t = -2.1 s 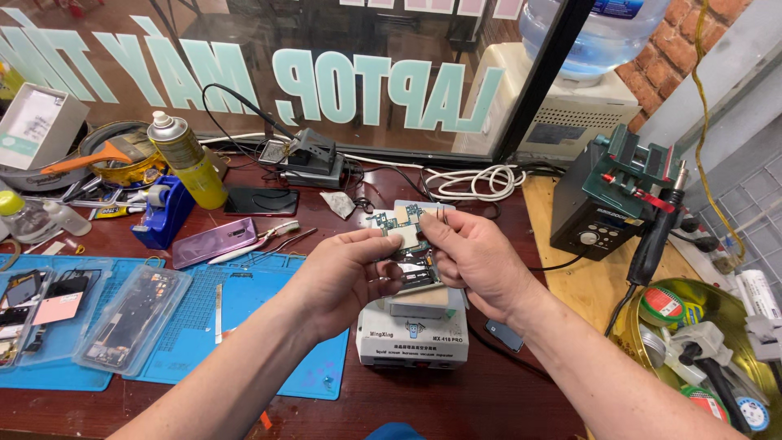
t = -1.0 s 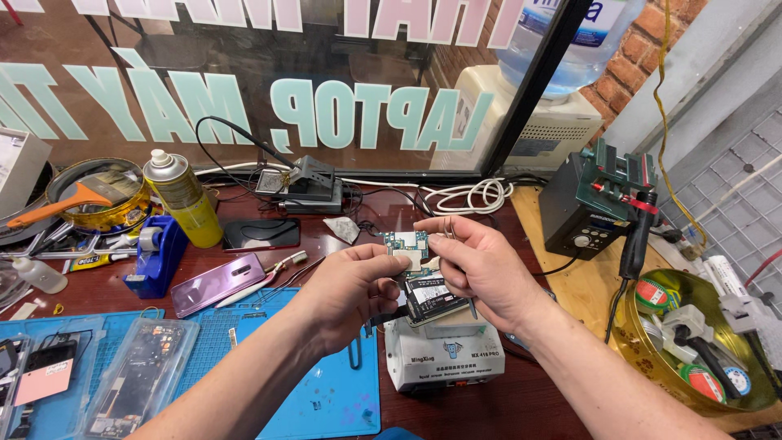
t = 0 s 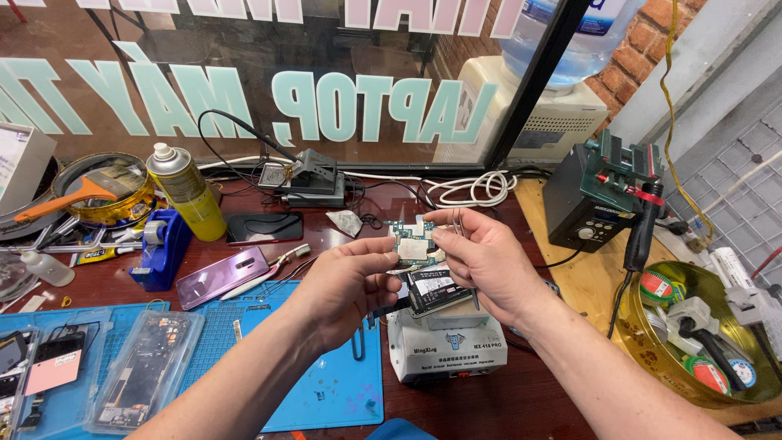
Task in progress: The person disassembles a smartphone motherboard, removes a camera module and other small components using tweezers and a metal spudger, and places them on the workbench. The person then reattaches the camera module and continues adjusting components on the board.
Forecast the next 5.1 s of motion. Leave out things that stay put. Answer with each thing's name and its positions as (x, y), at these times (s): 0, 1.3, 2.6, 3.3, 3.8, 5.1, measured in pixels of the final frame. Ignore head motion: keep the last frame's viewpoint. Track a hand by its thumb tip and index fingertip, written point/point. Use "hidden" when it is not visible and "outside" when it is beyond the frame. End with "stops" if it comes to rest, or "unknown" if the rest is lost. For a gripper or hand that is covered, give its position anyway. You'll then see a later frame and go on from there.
curved metal tweezers: (459, 224) (459, 223) (464, 224) (450, 227) (452, 227) (436, 243)
left hand: (392, 255)/(403, 246) (392, 260)/(402, 247) (392, 255)/(398, 255) (398, 249)/(398, 264) (405, 266)/(408, 264) (400, 260)/(398, 262)
right hand: (437, 231)/(425, 223) (436, 229)/(427, 225) (444, 225)/(438, 233) (433, 232)/(427, 247) (434, 229)/(427, 248) (412, 267)/(409, 258)

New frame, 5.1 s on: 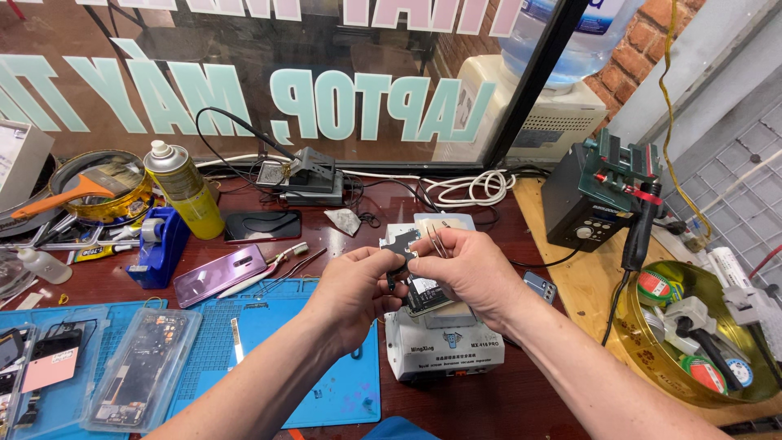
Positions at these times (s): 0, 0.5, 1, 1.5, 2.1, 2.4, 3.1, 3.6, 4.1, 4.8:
green and black phone motherboard: (401, 247) (392, 260) (238, 330) (241, 304) (230, 327) stops
curved metal tweezers: (436, 242) (429, 253) (397, 256) (368, 248) (340, 247) (332, 248) (517, 223) (514, 252) (492, 249) (447, 252)
opened smartphone chassis with battery: (429, 292) (429, 292) (429, 292) (429, 292) (429, 292) (429, 292) (429, 292) (429, 292) (457, 283) (432, 293)
black inner cover with flexible flap: (387, 305) (387, 305) (387, 305) (387, 305) (387, 305) (387, 305) (387, 305) (375, 298) (369, 310) (434, 260)
left hand: (401, 259)/(398, 261) (389, 268)/(389, 273) (228, 336)/(230, 335) (230, 308)/(233, 311) (220, 331)/(212, 320) (215, 341)/(188, 323) (342, 292)/(324, 251) (368, 289)/(378, 292) (368, 293)/(378, 276) (424, 241)/(437, 245)
right hand: (412, 266)/(409, 257) (404, 271)/(404, 266) (384, 244)/(374, 246) (359, 253)/(354, 263) (332, 254)/(332, 273) (326, 255)/(327, 274) (500, 225)/(499, 231) (501, 261)/(501, 271) (476, 261)/(470, 259) (421, 278)/(434, 258)

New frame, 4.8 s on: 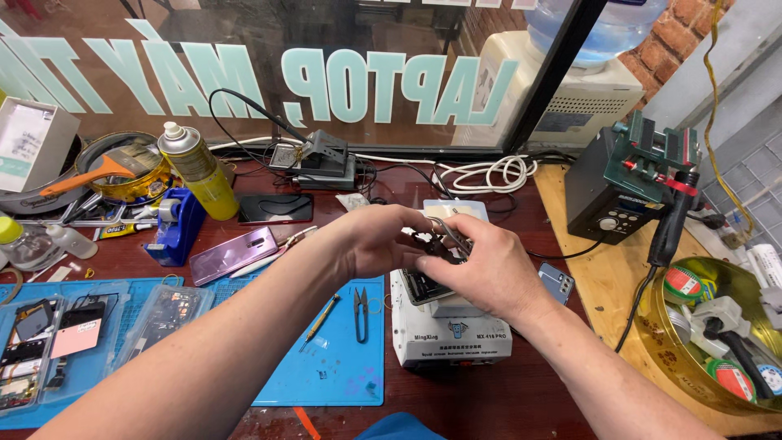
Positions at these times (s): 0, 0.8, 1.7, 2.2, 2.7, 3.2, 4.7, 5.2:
curved metal tweezers: (450, 235) (508, 234) (531, 226) (494, 244) (495, 246) (491, 204) (488, 218) (484, 216)
opened smartphone chassis with battery: (430, 275) (463, 261) (480, 260) (484, 261) (479, 253) (477, 251) (471, 258) (471, 258)
black inner cover with flexible flap: (440, 244) (454, 258) (441, 238) (458, 239) (458, 241) (455, 234) (437, 219) (440, 220)
small camera module: (471, 245) (471, 245) (471, 245) (477, 248) (482, 250) (473, 210) stops
left hand: (428, 224)/(442, 228) (441, 292)/(431, 242) (477, 263)/(442, 200) (474, 268)/(453, 216) (475, 273)/(462, 219) (470, 263)/(455, 211) (446, 244)/(441, 217) (450, 245)/(441, 216)
right hand: (421, 260)/(436, 241) (489, 247)/(495, 250) (521, 235)/(521, 245) (487, 263)/(489, 248) (488, 263)/(491, 251) (481, 218)/(485, 213) (480, 228)/(480, 223) (475, 228)/(474, 219)

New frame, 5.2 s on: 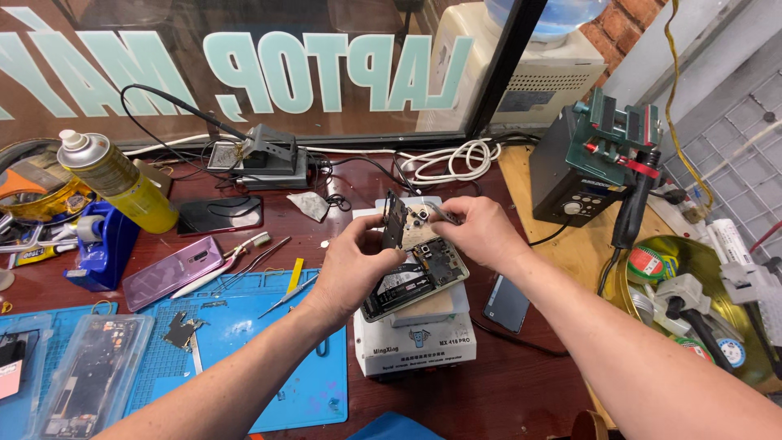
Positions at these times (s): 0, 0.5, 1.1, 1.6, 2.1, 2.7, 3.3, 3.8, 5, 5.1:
curved metal tweezers: (442, 215) (437, 242) (439, 239) (438, 240) (459, 232) (439, 239) (442, 244) (442, 244) (434, 241) (433, 241)
black inner cover with flexible flap: (393, 224) (393, 223) (397, 226) (396, 226) (422, 255) (358, 211) (378, 213) (315, 235) hidden hidden
left hand: (403, 255)/(394, 220) (403, 253)/(394, 221) (406, 259)/(397, 222) (406, 259)/(396, 222) (414, 274)/(406, 228) (371, 241)/(372, 227) (385, 237)/(371, 214) (330, 251)/(341, 242) (423, 303)/(404, 254) (423, 303)/(404, 255)
right hand: (433, 230)/(432, 218) (430, 257)/(438, 244) (435, 261)/(432, 241) (431, 261)/(429, 241) (445, 241)/(447, 237) (450, 244)/(445, 234) (452, 251)/(438, 239) stops

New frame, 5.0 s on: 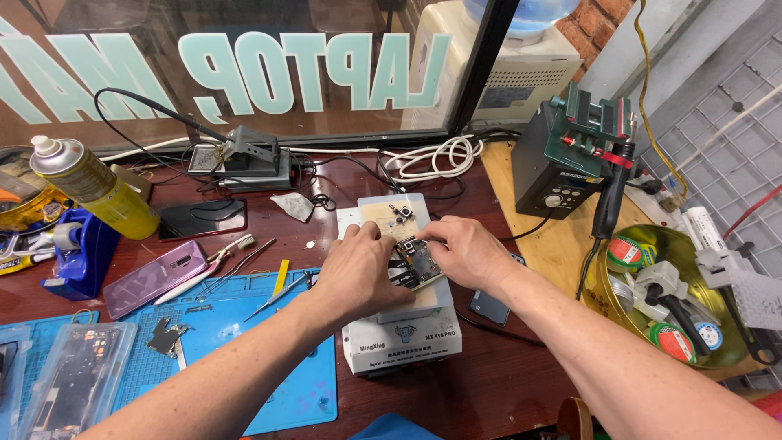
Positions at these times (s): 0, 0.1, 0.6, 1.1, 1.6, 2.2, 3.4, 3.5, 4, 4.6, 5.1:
curved metal tweezers: (418, 238) (417, 239) (418, 238) (432, 231) (421, 242) (422, 233) (415, 241) (415, 241) (423, 234) (427, 249) (422, 260)
right hand: (432, 245)/(421, 237) (433, 245)/(422, 238) (434, 244)/(423, 238) (436, 238)/(430, 224) (426, 247)/(426, 243) (432, 237)/(422, 224) (436, 245)/(423, 239) (434, 244)/(423, 239) (437, 240)/(426, 231) (419, 256)/(420, 248) (422, 261)/(421, 250)

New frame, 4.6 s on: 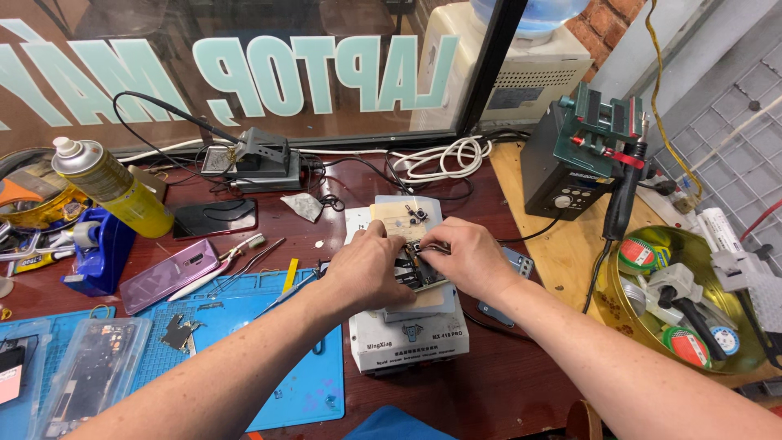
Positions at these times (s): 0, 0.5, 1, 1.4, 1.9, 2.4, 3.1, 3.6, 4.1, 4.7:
curved metal tweezers: (433, 247) (428, 258) (332, 210) (221, 274) (221, 353) (242, 339) stops
opened smartphone chassis with battery: (414, 271) (413, 274) (384, 273) (384, 273) (384, 273) (384, 273) (384, 273) (384, 273) (384, 273) (419, 263)
flat metal spudger: (192, 346) (192, 346) hidden hidden hidden hidden (211, 331) (251, 254) (436, 199) (442, 212)
left hand: (407, 300)/(399, 252) (409, 302)/(399, 254) (304, 221)/(317, 225) (246, 275)/(248, 286) (217, 322)/(205, 333) (202, 336)/(202, 332) (209, 356)/(204, 360) (244, 291)/(236, 286) (401, 214)/(401, 224) (419, 292)/(394, 245)
right hand: (426, 255)/(426, 246) (429, 260)/(427, 249) (353, 227)/(347, 210) (312, 241)/(302, 212) (278, 261)/(272, 252) (280, 259)/(276, 254) (284, 260)/(282, 256) (296, 256)/(301, 259) (438, 190)/(418, 200) (429, 222)/(423, 222)

